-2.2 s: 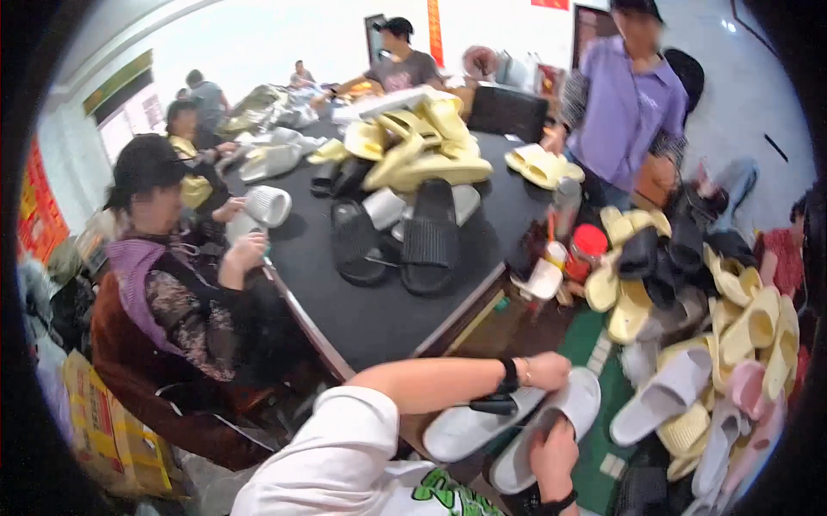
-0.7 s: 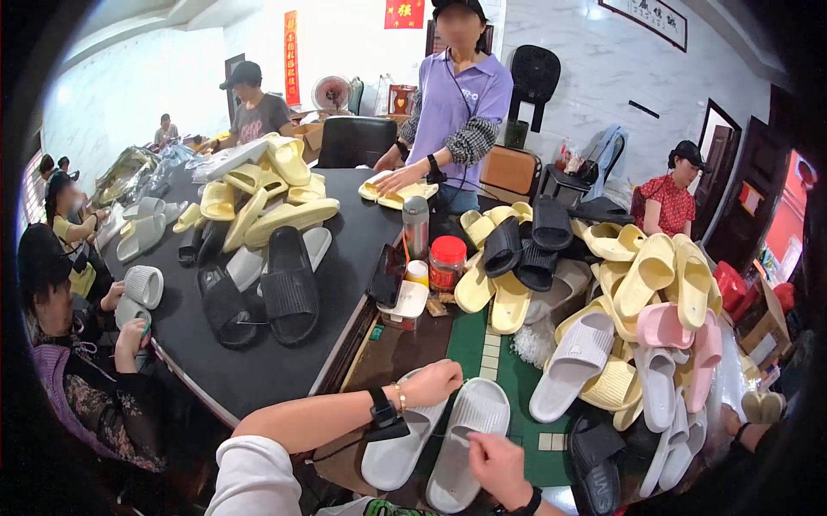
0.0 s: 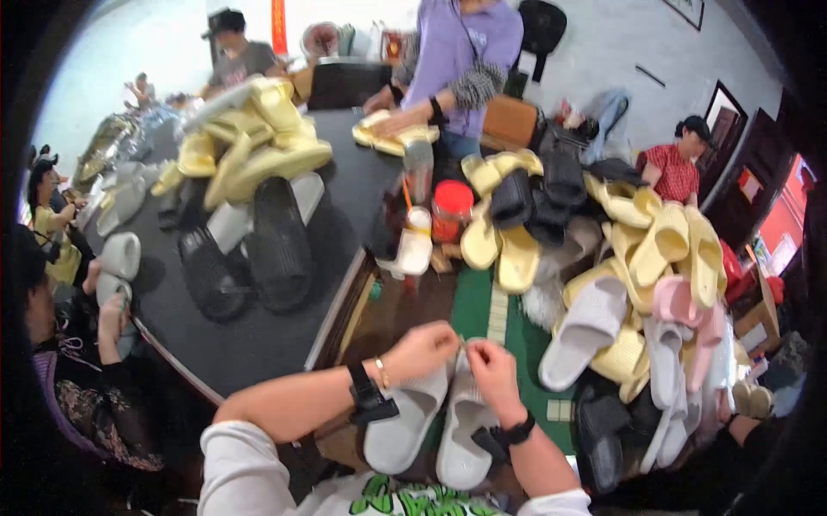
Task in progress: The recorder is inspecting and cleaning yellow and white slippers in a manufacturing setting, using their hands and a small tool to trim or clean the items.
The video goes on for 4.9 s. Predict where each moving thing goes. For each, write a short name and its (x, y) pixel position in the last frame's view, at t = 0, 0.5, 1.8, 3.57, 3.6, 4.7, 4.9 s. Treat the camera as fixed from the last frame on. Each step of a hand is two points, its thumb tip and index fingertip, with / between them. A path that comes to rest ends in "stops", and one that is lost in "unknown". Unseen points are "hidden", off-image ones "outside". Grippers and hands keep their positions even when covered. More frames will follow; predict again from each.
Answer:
thin clear plastic tag fastener: (463, 343) (460, 345) (461, 350) (460, 357) stops
left hand: (455, 346)/(453, 344) (453, 344)/(451, 345) (454, 357)/(455, 349) stops

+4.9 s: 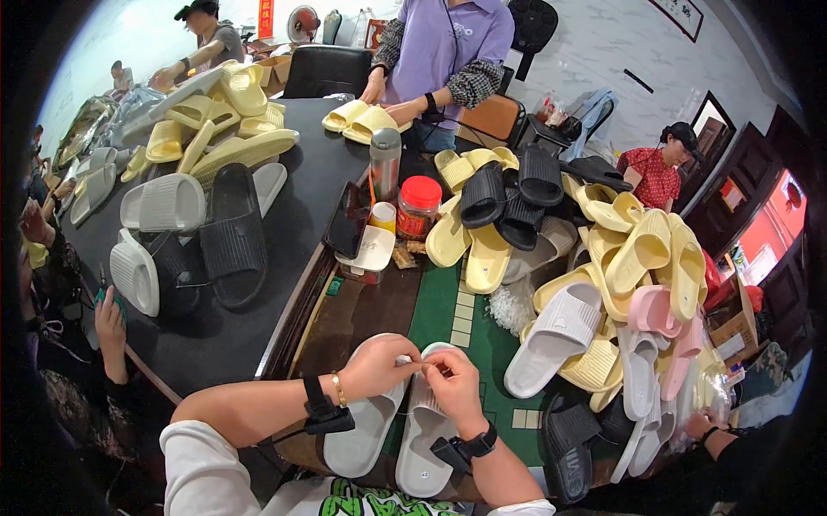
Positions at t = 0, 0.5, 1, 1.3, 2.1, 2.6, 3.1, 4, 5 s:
left hand: (416, 367)/(415, 362) (415, 364)/(413, 360) (418, 367)/(416, 362) (418, 367)/(417, 361) (416, 365)/(413, 361) (415, 366)/(413, 362) (417, 366)/(414, 360) (410, 349)/(409, 343) (414, 369)/(411, 362)

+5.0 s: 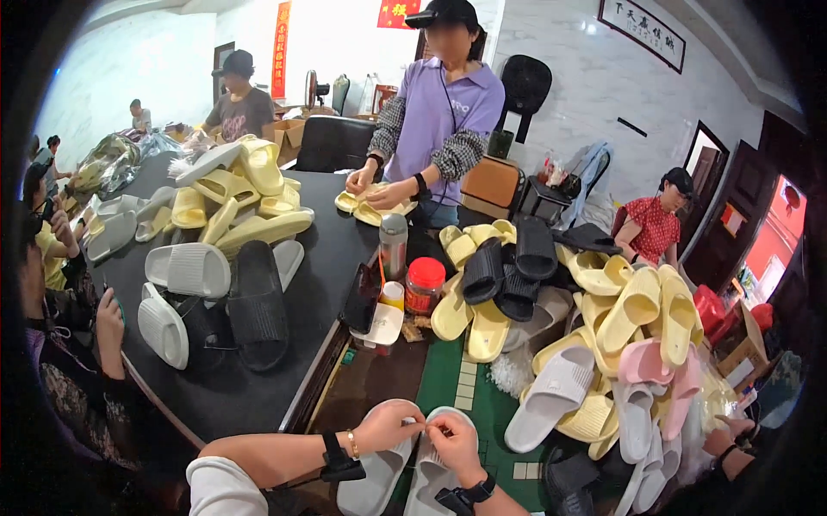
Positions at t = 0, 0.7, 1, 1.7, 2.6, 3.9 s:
white ribbed slipper with size sticker: (439, 472) (439, 472) (439, 472) (439, 472) (439, 472) (440, 444)
pale grey ribbed slipper: (163, 325) (163, 325) (163, 325) (163, 325) (167, 328) (373, 388)
pale grey ribbed slipper: (187, 268) (187, 268) (187, 268) (187, 268) (187, 268) (314, 455)
left hand: (422, 428)/(419, 422) (422, 419)/(420, 413) (423, 422)/(420, 418) (420, 404)/(419, 397) (167, 307)/(147, 297) (291, 376)/(303, 377)
right hand: (431, 428)/(431, 426) (428, 419)/(428, 417) (431, 421)/(431, 420) (440, 416)/(441, 416) (504, 450)/(509, 454) (399, 440)/(412, 449)

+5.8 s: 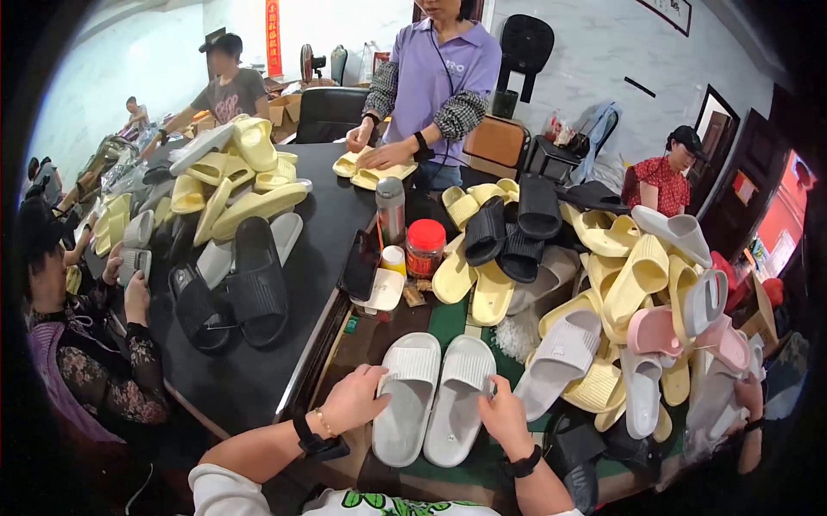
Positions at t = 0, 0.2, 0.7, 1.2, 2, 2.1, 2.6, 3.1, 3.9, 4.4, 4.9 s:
thin clear plastic tag fastener: hidden hidden (431, 411) (416, 411) (409, 470) (410, 474) (418, 442) (424, 415) hidden hidden hidden
left hand: (391, 401)/(388, 376) (425, 421)/(430, 401) (431, 430)/(433, 439) (408, 386)/(415, 389) (389, 445)/(382, 453) (390, 449)/(382, 456) (387, 417)/(383, 428) (400, 420)/(393, 408) (419, 422)/(425, 395) (425, 419)/(423, 394) (429, 413)/(420, 401)
right hand: (484, 399)/(493, 379) (444, 409)/(450, 392) (437, 408)/(434, 395) (417, 430)/(406, 417) (445, 456)/(446, 452) (445, 465)/(447, 461) (454, 449)/(455, 445) (449, 429)/(451, 424) (448, 407)/(458, 383) (454, 419)/(457, 395) (481, 397)/(480, 369)

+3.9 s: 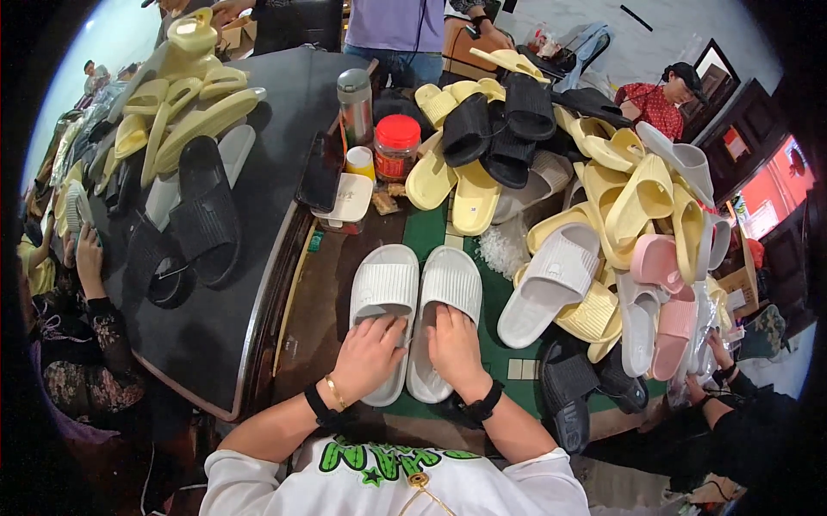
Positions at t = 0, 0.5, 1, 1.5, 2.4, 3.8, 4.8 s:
white ribbed slipper, left foot: (382, 320) (382, 318) (384, 322) (363, 335) (363, 336) stops
white ribbed slipper with size sticker: (445, 320) (443, 318) (442, 325) (419, 362) stops
thin clear plastic tag fastener: hidden hidden hidden hidden (438, 284) hidden (419, 296)
left hand: (400, 352)/(404, 321) (406, 349)/(403, 320) (410, 342)/(400, 328) (383, 366)/(375, 350) (386, 366)/(378, 351) (419, 301)/(419, 284) (409, 301)/(410, 297)
right hand: (431, 333)/(440, 305) (439, 348)/(441, 320) (466, 320)/(464, 289) (437, 363)/(446, 332) (446, 283)/(448, 284) (419, 310)/(418, 303) (429, 301)/(430, 298)

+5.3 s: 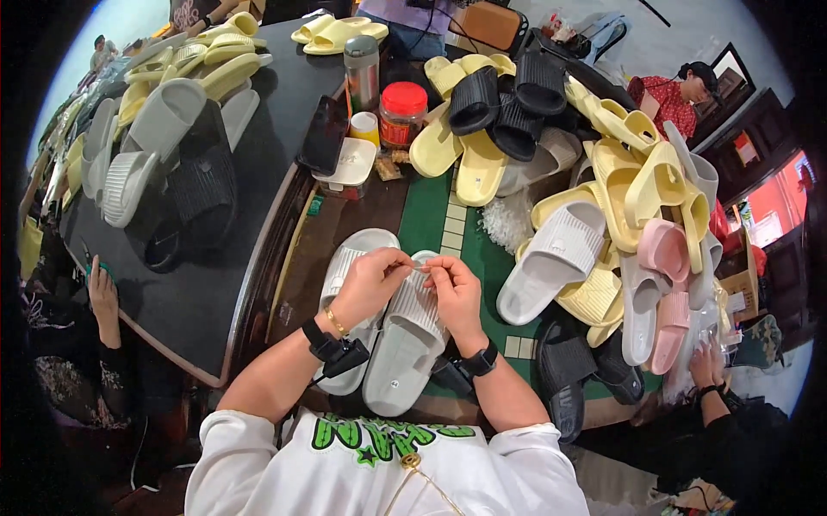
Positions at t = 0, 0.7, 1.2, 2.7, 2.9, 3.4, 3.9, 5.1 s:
left hand: (407, 271)/(407, 265) (409, 272)/(409, 268) (410, 271)/(409, 267) (410, 272)/(407, 270) (409, 272)/(406, 268) (408, 273)/(407, 268) (409, 273)/(407, 270) (371, 270)/(367, 249)
right hand: (435, 267)/(428, 264) (435, 269)/(428, 268) (437, 267)/(430, 264) (437, 268)/(430, 265) (431, 269)/(424, 265) (429, 270)/(422, 266) (429, 271)/(423, 266) (468, 261)/(463, 262)

